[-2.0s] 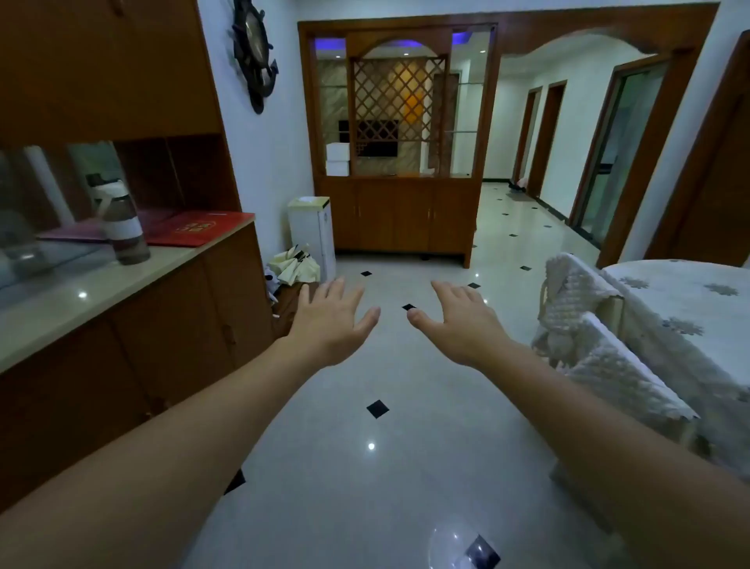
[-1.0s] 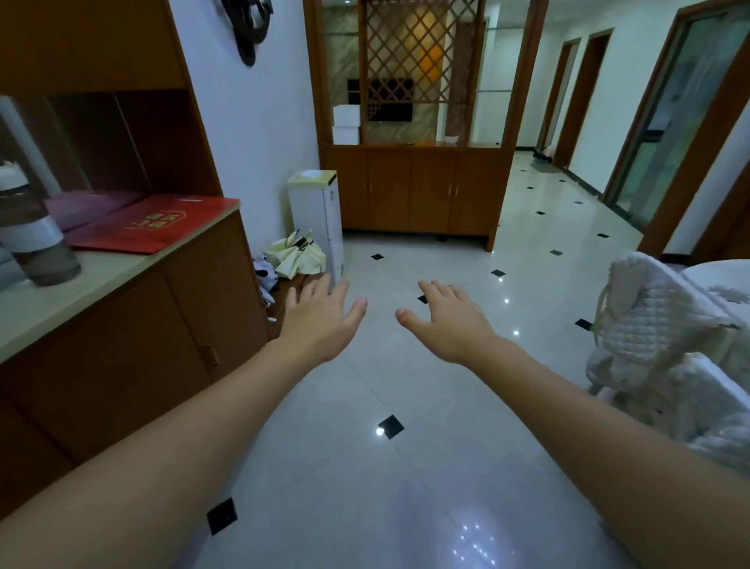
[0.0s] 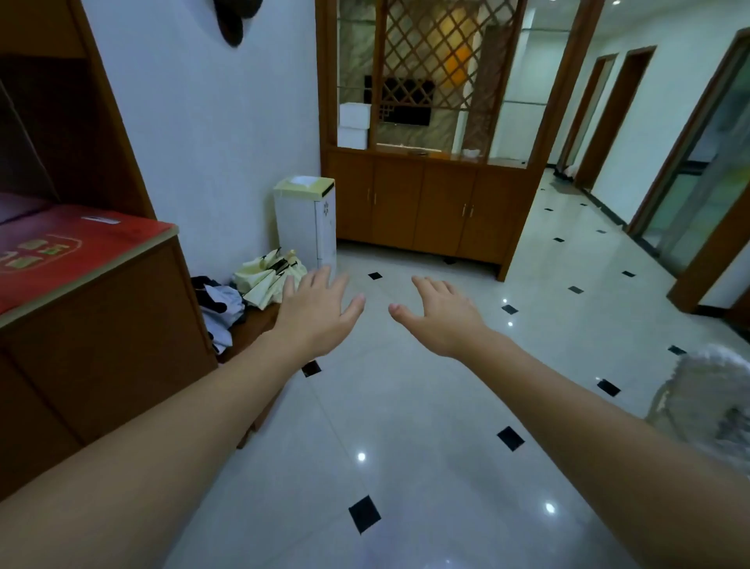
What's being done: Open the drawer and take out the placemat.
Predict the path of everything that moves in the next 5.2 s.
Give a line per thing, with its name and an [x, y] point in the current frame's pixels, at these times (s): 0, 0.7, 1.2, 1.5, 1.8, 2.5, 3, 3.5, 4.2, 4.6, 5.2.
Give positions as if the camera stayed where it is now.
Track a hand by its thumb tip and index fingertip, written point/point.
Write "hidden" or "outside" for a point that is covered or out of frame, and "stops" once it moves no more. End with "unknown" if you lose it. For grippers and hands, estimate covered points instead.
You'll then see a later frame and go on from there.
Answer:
left hand: [360, 292]/[345, 270] [346, 241]/[331, 240] [371, 215]/[357, 211] [360, 206]/[346, 205] [362, 188]/[353, 183] [305, 171]/[292, 168] [256, 175]/[235, 175] [219, 189]/[198, 188] [231, 184]/[208, 184] [293, 181]/[272, 185] [334, 181]/[317, 182]
right hand: [391, 300]/[414, 273] [376, 239]/[389, 231] [385, 210]/[391, 207] [375, 203]/[381, 199] [374, 186]/[382, 183] [312, 167]/[313, 165] [260, 173]/[252, 171] [228, 188]/[220, 186] [239, 184]/[228, 181] [294, 180]/[281, 179] [334, 181]/[317, 185]

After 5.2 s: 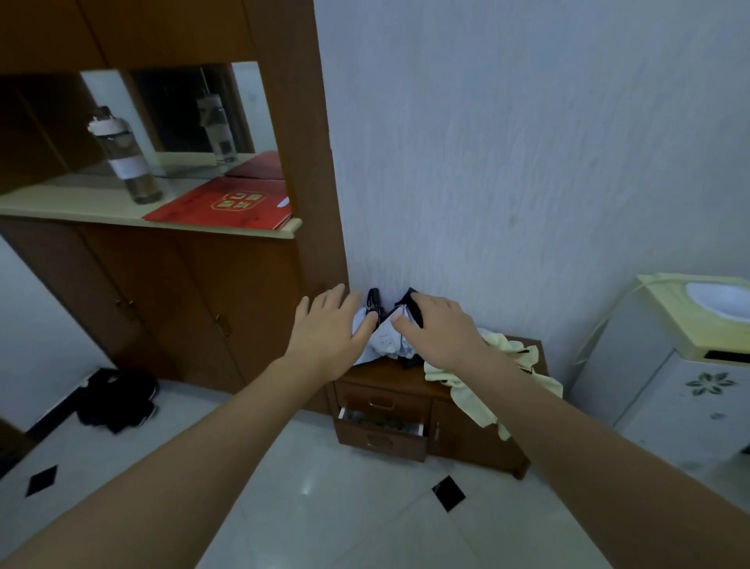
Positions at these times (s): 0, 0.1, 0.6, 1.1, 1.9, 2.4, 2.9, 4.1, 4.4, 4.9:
left hand: [371, 310]/[360, 287] [353, 326]/[343, 302] [317, 389]/[307, 365] [402, 377]/[385, 355] [358, 359]/[353, 358] [363, 401]/[361, 404] [377, 430]/[375, 426] [381, 432]/[379, 422] [377, 432]/[374, 423] [376, 438]/[373, 432]
right hand: [393, 310]/[410, 297] [375, 327]/[393, 309] [352, 394]/[374, 365] [431, 366]/[439, 345] [393, 356]/[406, 349] [387, 400]/[396, 395] [396, 429]/[403, 421] [390, 429]/[396, 418] [393, 437]/[396, 430] [394, 443]/[396, 438]

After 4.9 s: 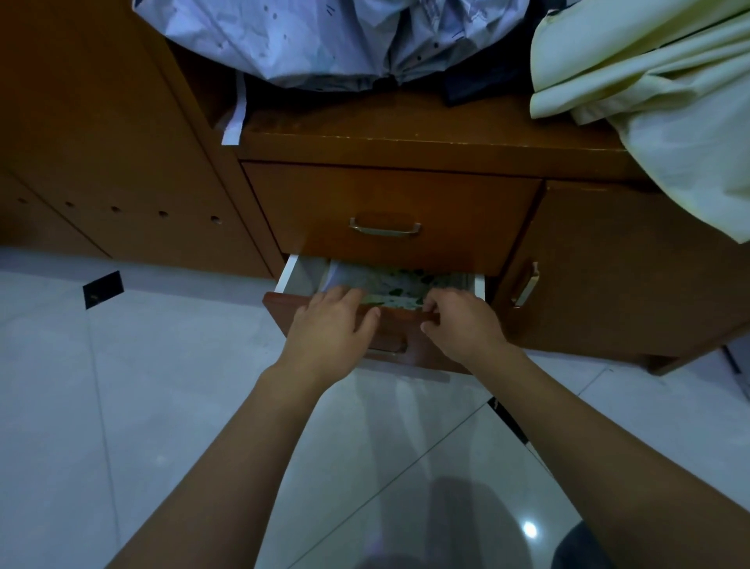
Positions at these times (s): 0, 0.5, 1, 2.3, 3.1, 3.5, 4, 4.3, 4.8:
left hand: [375, 306]/[366, 297] [378, 314]/[367, 301] [381, 330]/[368, 317] [363, 331]/[349, 313] [332, 342]/[304, 345] [332, 361]/[309, 366] [347, 341]/[323, 341] [338, 311]/[328, 298] [250, 354]/[236, 325]
right hand: [421, 320]/[425, 309] [420, 335]/[424, 324] [411, 381]/[418, 363] [372, 371]/[376, 342] [355, 341]/[351, 311] [366, 342]/[361, 310] [368, 357]/[363, 317] [353, 356]/[347, 314] [310, 364]/[304, 340]

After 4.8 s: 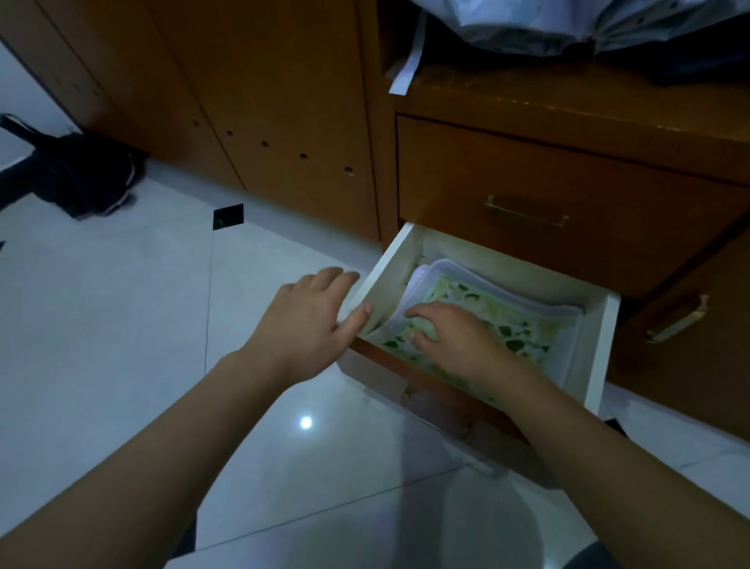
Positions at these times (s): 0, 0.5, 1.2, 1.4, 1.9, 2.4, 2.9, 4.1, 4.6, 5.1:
green leaf-patterned placemats: [486, 334] [486, 334] [486, 334] [463, 335] [464, 335] [470, 333] [465, 338] [518, 342] [512, 309] [435, 192]
left hand: [367, 302]/[355, 273] [373, 333]/[365, 298] [392, 300]/[379, 273] [391, 303]/[380, 275] [390, 304]/[380, 279] [388, 308]/[379, 282] [387, 298]/[380, 281] [495, 286]/[496, 268] [453, 251]/[460, 233] [337, 195]/[331, 185]
right hand: [408, 331]/[405, 306] [393, 350]/[398, 312] [423, 296]/[423, 260] [418, 301]/[415, 259] [416, 303]/[424, 254] [425, 302]/[432, 271] [446, 293]/[447, 297] [511, 275]/[498, 253] [479, 259]/[492, 182] [425, 258]/[439, 178]

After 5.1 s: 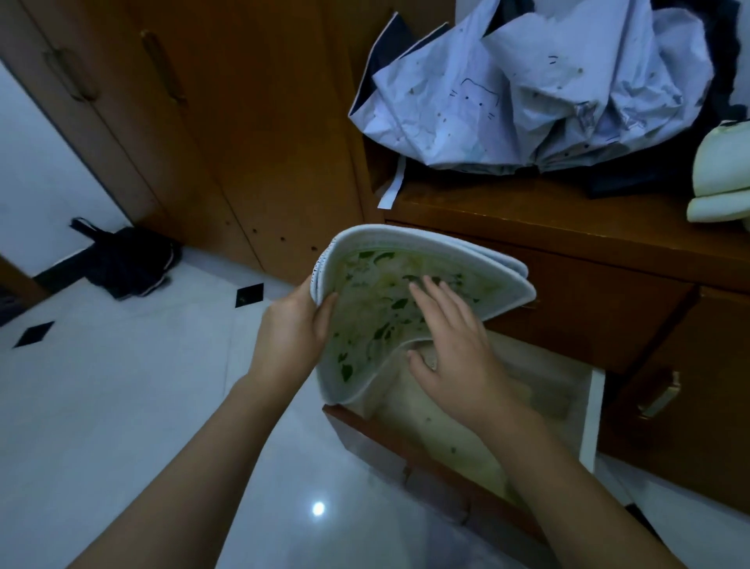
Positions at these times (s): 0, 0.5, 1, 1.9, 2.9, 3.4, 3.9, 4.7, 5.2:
green leaf-patterned placemats: [393, 303] [303, 316] [258, 338] [169, 389] [122, 438] [243, 419] [316, 397] [315, 395] [315, 385]
wooden drawer with metal handle: [562, 303] [562, 303] [562, 303] [562, 303] [562, 303] [562, 303] [562, 303] [562, 303] [499, 305]
left hand: [333, 292]/[329, 283] [248, 293]/[242, 297] [209, 297]/[201, 301] [138, 337]/[128, 348] [135, 361]/[126, 378] [247, 349]/[232, 356] [327, 337]/[318, 342] [344, 335]/[334, 342] [339, 325]/[328, 334]
right hand: [406, 342]/[413, 277] [363, 356]/[368, 299] [362, 363]/[364, 307] [278, 377]/[280, 320] [250, 398]/[248, 339] [315, 373]/[317, 316] [414, 366]/[419, 309] [456, 325]/[476, 284] [463, 325]/[473, 302]

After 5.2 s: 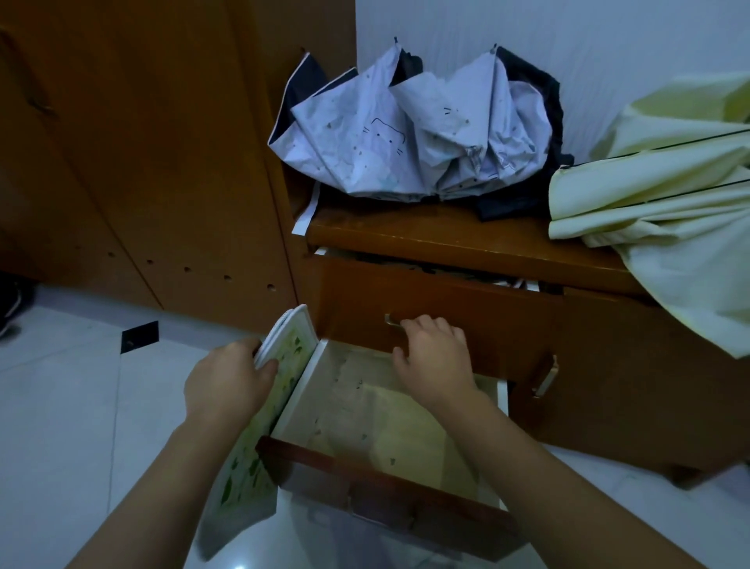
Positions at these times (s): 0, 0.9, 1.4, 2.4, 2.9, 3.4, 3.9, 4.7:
green leaf-patterned placemats: [260, 422] [250, 407] [242, 419] [225, 431] [223, 430] [218, 429] [220, 425] [219, 431]
wooden drawer with metal handle: [424, 317] [420, 323] [409, 361] [402, 394] [400, 394] [416, 392] stops
left hand: [270, 355]/[259, 367] [244, 343]/[234, 357] [246, 337]/[240, 339] [225, 355]/[234, 351] [244, 343]/[239, 350] [241, 337]/[235, 340] [248, 331]/[242, 341] [246, 331]/[242, 343]
right hand: [394, 339]/[400, 317] [377, 300]/[391, 283] [353, 348]/[372, 341] [295, 388]/[339, 381] [283, 369]/[330, 378] [340, 333]/[345, 299] [336, 337]/[339, 288] [337, 339]/[343, 304]

